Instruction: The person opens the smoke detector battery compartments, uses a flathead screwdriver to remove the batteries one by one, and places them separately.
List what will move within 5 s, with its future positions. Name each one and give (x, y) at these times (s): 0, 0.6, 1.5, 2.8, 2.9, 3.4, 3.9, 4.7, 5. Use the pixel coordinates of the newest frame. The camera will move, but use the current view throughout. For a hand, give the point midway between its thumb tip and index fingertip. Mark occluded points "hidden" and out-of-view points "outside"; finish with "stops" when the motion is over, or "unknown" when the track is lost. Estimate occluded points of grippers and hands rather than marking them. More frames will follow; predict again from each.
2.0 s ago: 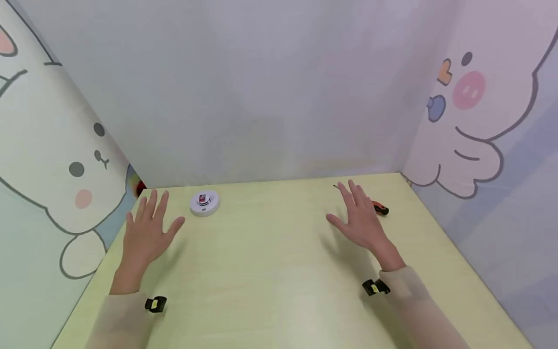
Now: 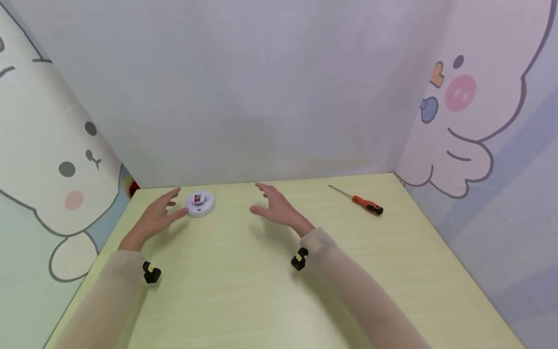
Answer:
white round smoke detector: (200, 203) (200, 203) (200, 203) (213, 211) (215, 211) (220, 213) (228, 212) (258, 213) (269, 218)
left hand: (179, 201) (184, 204) (189, 205) (202, 213) (203, 215) (209, 217) (217, 215) (248, 216) (259, 222)
right hand: (251, 197) (241, 202) (233, 206) (227, 211) (227, 211) (227, 213) (235, 213) (267, 215) (278, 221)

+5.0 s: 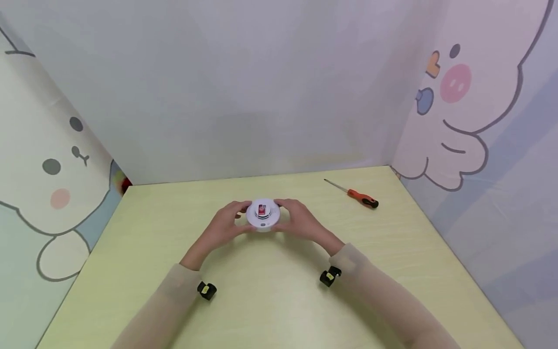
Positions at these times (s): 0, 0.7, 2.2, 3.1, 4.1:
white round smoke detector: (263, 214) (277, 224) (277, 219) stops
left hand: (253, 218) (267, 227) (268, 223) (265, 219) (264, 216)
right hand: (272, 217) (287, 227) (286, 220) stops

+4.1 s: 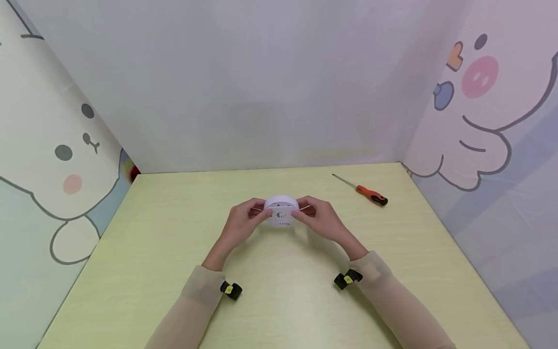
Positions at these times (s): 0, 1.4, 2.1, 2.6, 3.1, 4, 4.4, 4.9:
white round smoke detector: (282, 211) (282, 219) stops
left hand: (270, 210) (270, 216) (272, 220) (271, 219) (272, 215) (275, 223) stops

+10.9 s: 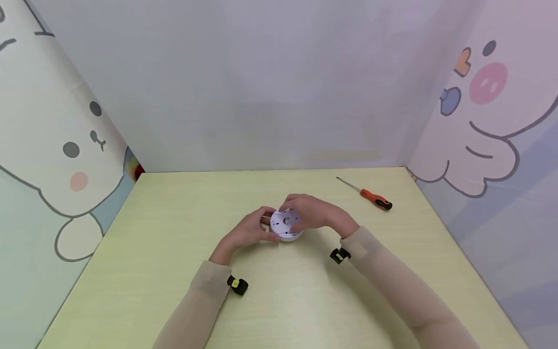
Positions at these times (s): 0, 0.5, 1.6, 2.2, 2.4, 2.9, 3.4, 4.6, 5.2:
white plastic cover plate: (286, 222) (286, 222) (287, 222) (286, 222) (287, 221) (297, 210) (315, 194) (329, 196) (330, 196)
right hand: (285, 224) (285, 224) (286, 225) (286, 225) (286, 224) (297, 213) (316, 196) (333, 197) (332, 195)

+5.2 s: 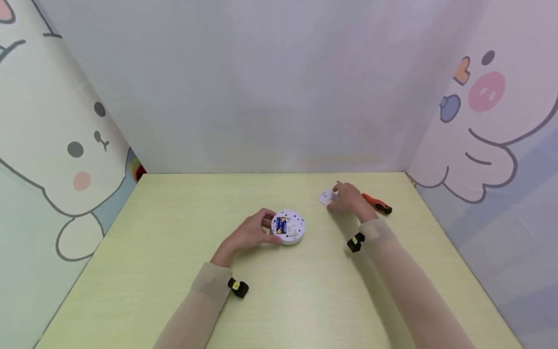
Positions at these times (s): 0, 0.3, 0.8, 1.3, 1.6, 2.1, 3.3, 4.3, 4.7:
orange and black screwdriver: (366, 197) (366, 197) (366, 197) (366, 197) (366, 197) (365, 195) (331, 188) (327, 195) (327, 197)
right hand: (333, 198) (328, 195) (344, 185) (370, 193) (373, 199) (371, 199) (335, 193) (329, 200) (328, 202)

